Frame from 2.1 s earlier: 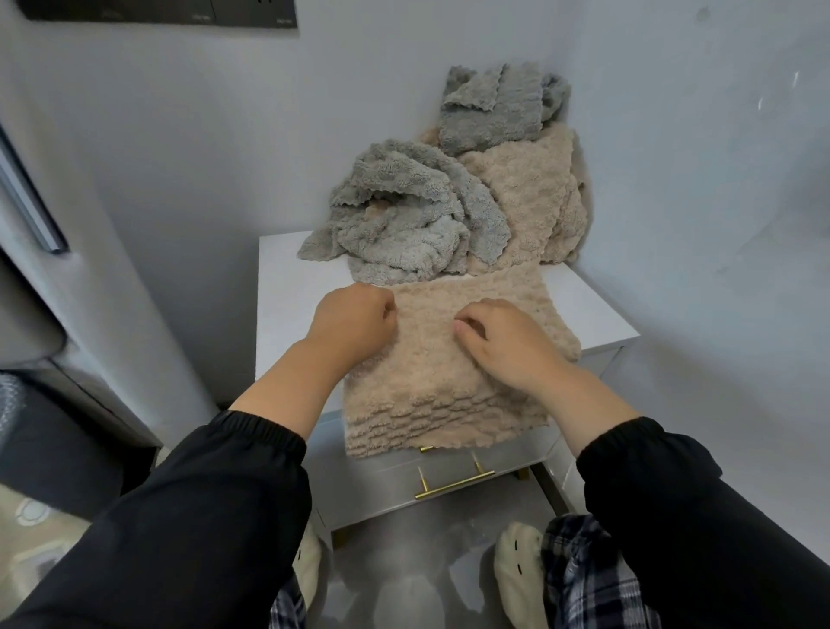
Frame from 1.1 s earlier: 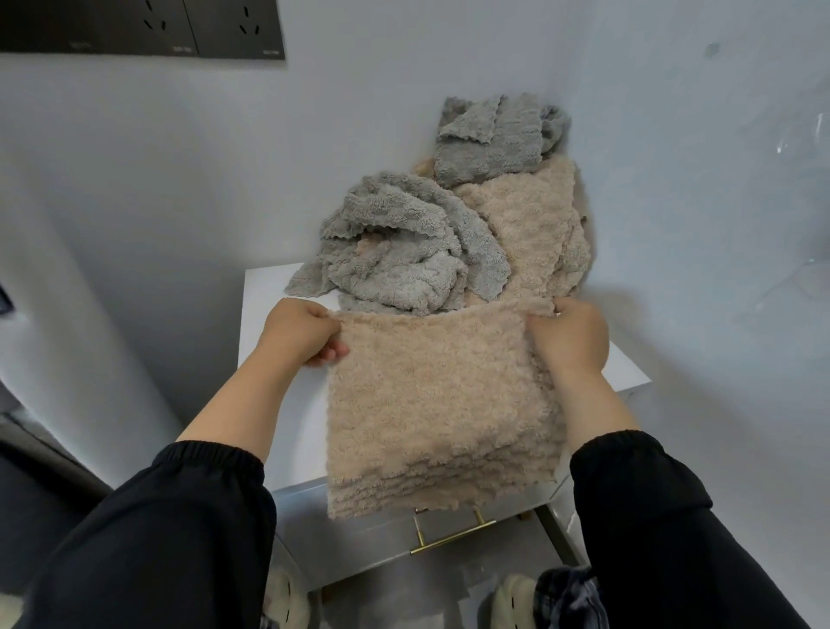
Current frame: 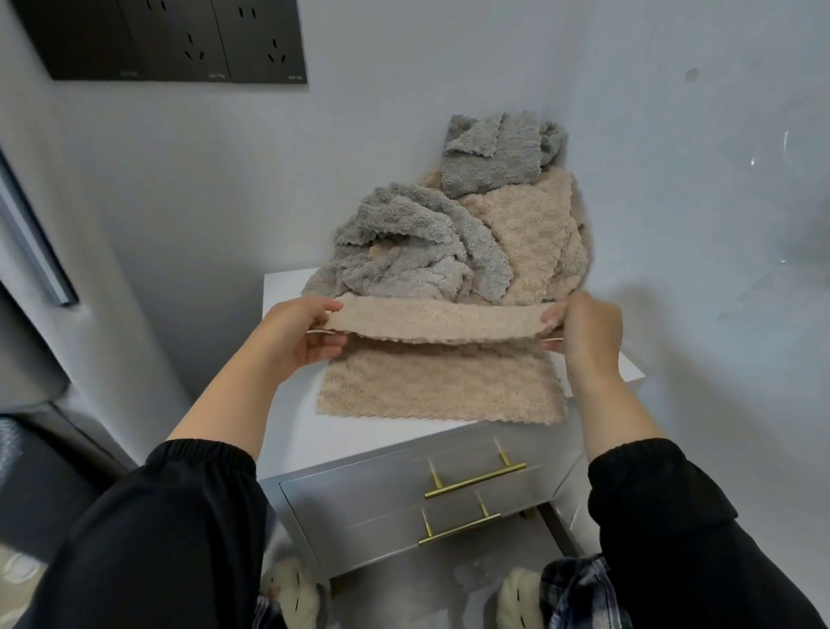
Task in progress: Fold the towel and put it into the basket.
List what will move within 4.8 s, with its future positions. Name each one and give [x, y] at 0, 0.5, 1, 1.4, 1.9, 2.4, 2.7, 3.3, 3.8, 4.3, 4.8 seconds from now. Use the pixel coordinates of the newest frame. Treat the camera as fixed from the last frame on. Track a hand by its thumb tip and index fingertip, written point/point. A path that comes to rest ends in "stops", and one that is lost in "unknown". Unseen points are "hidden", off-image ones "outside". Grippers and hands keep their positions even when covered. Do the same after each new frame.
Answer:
beige textured towel: [444, 353] [439, 359] [436, 367] [436, 366] [436, 368] [442, 363] [438, 362] [444, 364] [445, 367] [451, 355] [450, 359]
left hand: [325, 315]/[340, 307] [340, 342]/[338, 314] [338, 362]/[345, 352] [339, 363]/[350, 342] [348, 374]/[345, 359] [456, 400]/[449, 348] [459, 398]/[448, 347] [416, 392]/[433, 366] [376, 395]/[394, 395] [397, 389]/[416, 370] [369, 406]/[406, 404]
right hand: [564, 305]/[539, 317] [542, 339]/[524, 345] [536, 351]/[531, 344] [413, 379]/[420, 377] [424, 382]/[433, 374] [503, 411]/[489, 358] [534, 387]/[522, 353] [556, 402]/[535, 399] [549, 373]/[575, 408] [560, 347]/[571, 376] [564, 347]/[570, 371]

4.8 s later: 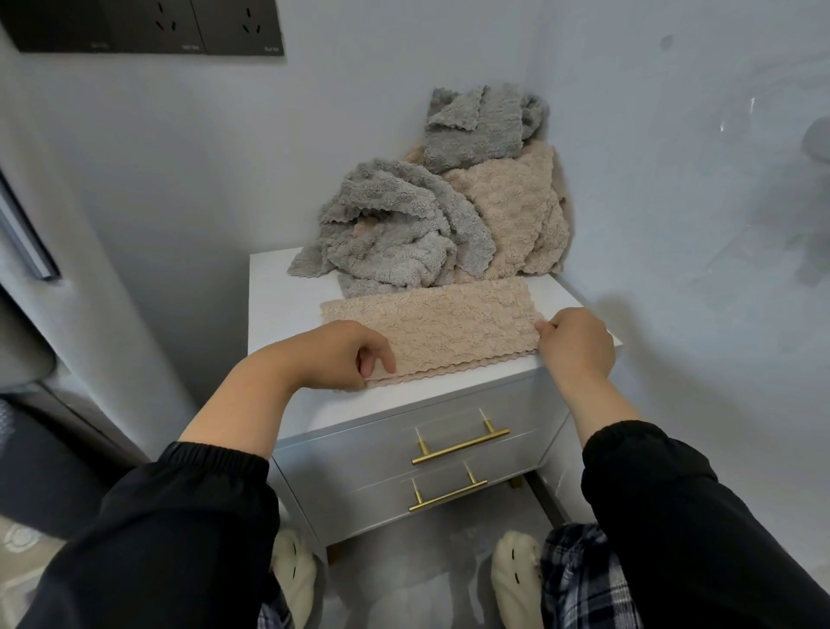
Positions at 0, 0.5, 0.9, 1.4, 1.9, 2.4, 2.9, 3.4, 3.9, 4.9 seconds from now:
beige textured towel: [434, 332] [435, 333] [438, 377] [464, 356] [442, 366] [431, 365] [431, 378] [433, 381] [434, 385] [430, 347]
left hand: [355, 378]/[391, 376] [398, 359]/[396, 321] [427, 350]/[413, 368] [436, 313]/[408, 294] [415, 304]/[412, 300] [372, 295]/[375, 301] [379, 285]/[375, 298] [382, 329]/[384, 310] [388, 343]/[387, 317] [377, 304]/[384, 283]
right hand: [545, 318]/[551, 342] [546, 323]/[555, 341] [509, 313]/[512, 315] [519, 276]/[504, 261] [483, 279]/[479, 286] [463, 281]/[470, 285] [451, 278]/[455, 286] [463, 320]/[462, 308] [460, 337]/[462, 310] [461, 303]/[459, 282]

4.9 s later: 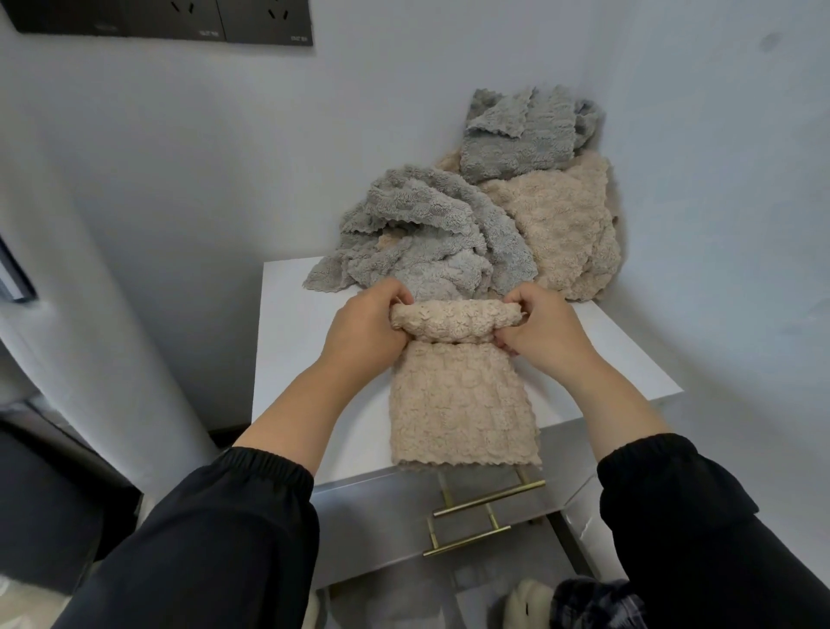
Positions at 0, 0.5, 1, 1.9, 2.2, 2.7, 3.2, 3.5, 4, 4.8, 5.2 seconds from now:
beige textured towel: [460, 383] [462, 399] [461, 403] [455, 355] [456, 355] [460, 371] [464, 380] [464, 383] [468, 361] [502, 335] [760, 467]
left hand: [402, 330]/[412, 307] [427, 329]/[411, 345] [425, 360]/[412, 336] [404, 336]/[403, 319] [408, 342]/[405, 317] [426, 314]/[414, 349] [450, 385]/[428, 350] [449, 394]/[428, 356] [458, 363]/[437, 344] [490, 346]/[476, 320] [714, 470]/[696, 435]
right hand: [497, 333]/[498, 311] [481, 331]/[504, 351] [477, 365]/[503, 357] [483, 333]/[488, 312] [488, 342]/[489, 316] [487, 329]/[500, 342] [484, 380]/[504, 373] [482, 385]/[499, 360] [491, 379]/[481, 342] [506, 304]/[527, 305] [741, 402]/[787, 407]

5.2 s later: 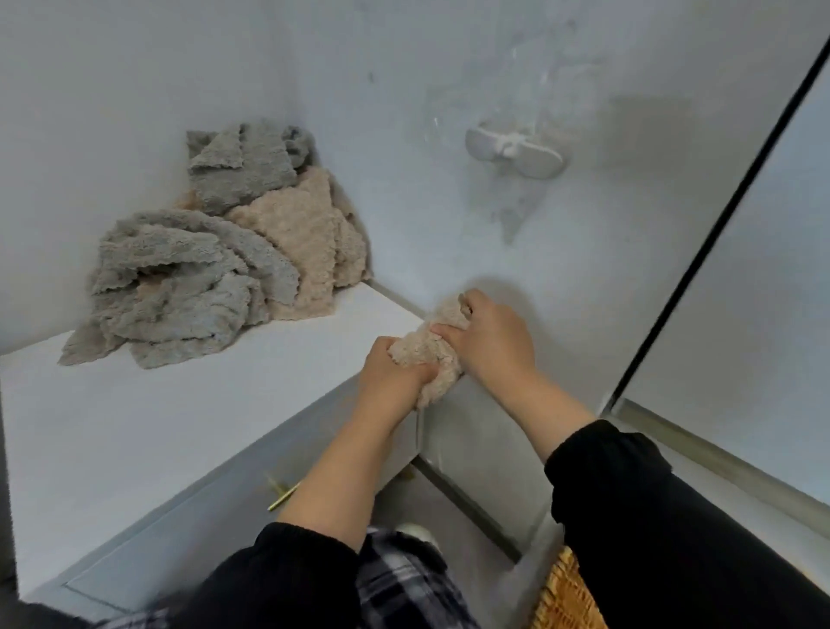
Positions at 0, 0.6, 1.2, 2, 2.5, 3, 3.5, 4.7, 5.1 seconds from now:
beige textured towel: [431, 353] [662, 447] [696, 501] [591, 612] [581, 583] [584, 574] [629, 566] hidden hidden
left hand: [432, 368]/[418, 350] [648, 482]/[641, 468] [680, 523]/[667, 512] [573, 537]/[575, 539] [576, 527]/[571, 531] [574, 533]/[570, 531] [646, 493]/[656, 459] [259, 312]/[232, 263] [237, 325]/[202, 287]
right hand: [432, 317]/[459, 310] [634, 422]/[662, 422] [692, 498]/[669, 497] [596, 601]/[593, 603] [590, 577]/[588, 578] [576, 583]/[592, 561] [664, 513]/[678, 495] [321, 304]/[315, 271] [298, 282]/[326, 253]

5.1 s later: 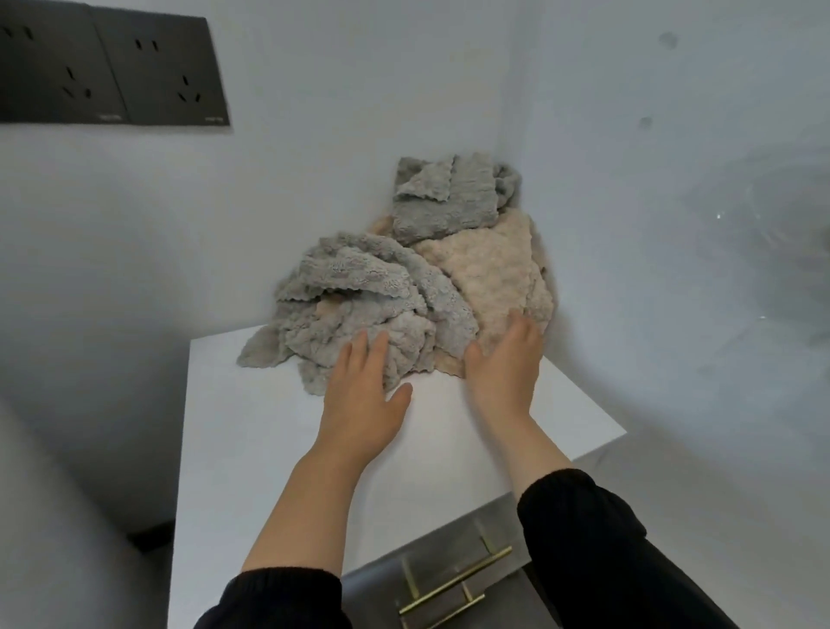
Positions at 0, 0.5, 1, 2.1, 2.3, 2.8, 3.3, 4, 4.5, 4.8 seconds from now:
beige textured towel: [492, 275] [491, 277] [521, 278] [487, 202] [503, 225] [301, 377] [307, 386] [370, 414] [418, 441] [444, 452]
crumpled gray towel: [363, 306] [363, 306] [378, 303] [362, 312] [367, 316] [384, 318] [365, 279] [373, 307] stops
left hand: [406, 375]/[379, 323] [416, 374]/[387, 321] [397, 375]/[379, 328] [415, 325]/[383, 282] [372, 307]/[358, 265] [262, 333]/[274, 330] [235, 367]/[245, 368] [354, 376]/[378, 371] [400, 384]/[390, 359] [416, 434]/[410, 384]
right hand: [474, 338]/[510, 310] [495, 318]/[501, 335] [574, 269]/[571, 279] [579, 133]/[568, 155] [595, 120]/[594, 148] [399, 254]/[413, 213] [377, 322]/[378, 263] [382, 401]/[388, 334] [460, 379]/[470, 359] [460, 428]/[482, 413]

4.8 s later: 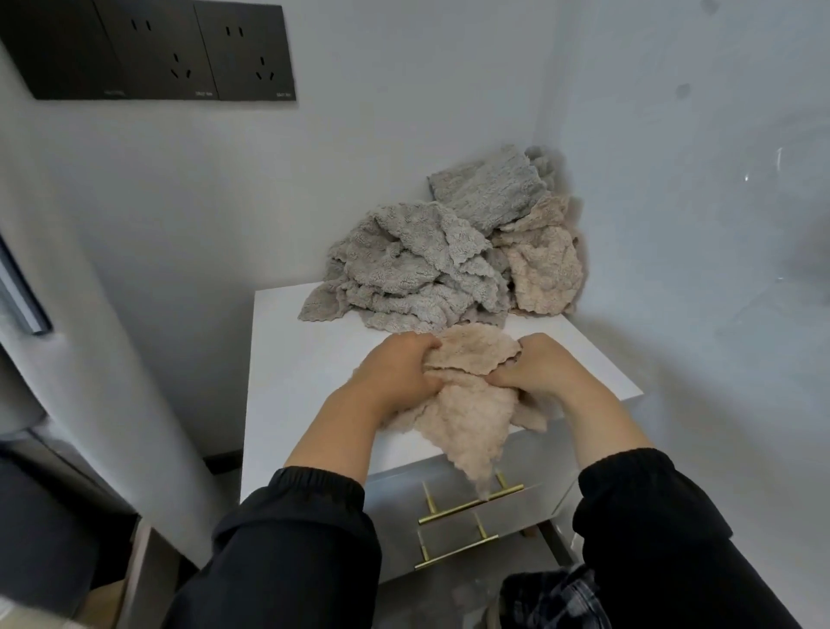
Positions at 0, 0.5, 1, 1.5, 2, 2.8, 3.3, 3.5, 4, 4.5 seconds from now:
beige textured towel: [467, 396] [493, 420] [489, 409] [488, 431] [458, 410] [470, 402] [471, 420] [463, 418] [459, 382] [464, 365]
left hand: [443, 377]/[440, 336] [429, 377]/[425, 385] [462, 388]/[446, 393] [405, 330]/[400, 328] [343, 348]/[352, 354] [449, 369]/[440, 326] [379, 348]/[372, 329] [370, 349]/[357, 346] [370, 292]/[369, 293] [364, 323]/[365, 322]
right hand: [483, 377]/[505, 367] [497, 346]/[511, 359] [507, 325]/[515, 339] [527, 368]/[525, 359] [517, 346]/[528, 351] [507, 355]/[524, 328] [550, 330]/[558, 331] [557, 346]/[549, 350] [552, 305]/[546, 302] [558, 334]/[547, 321]

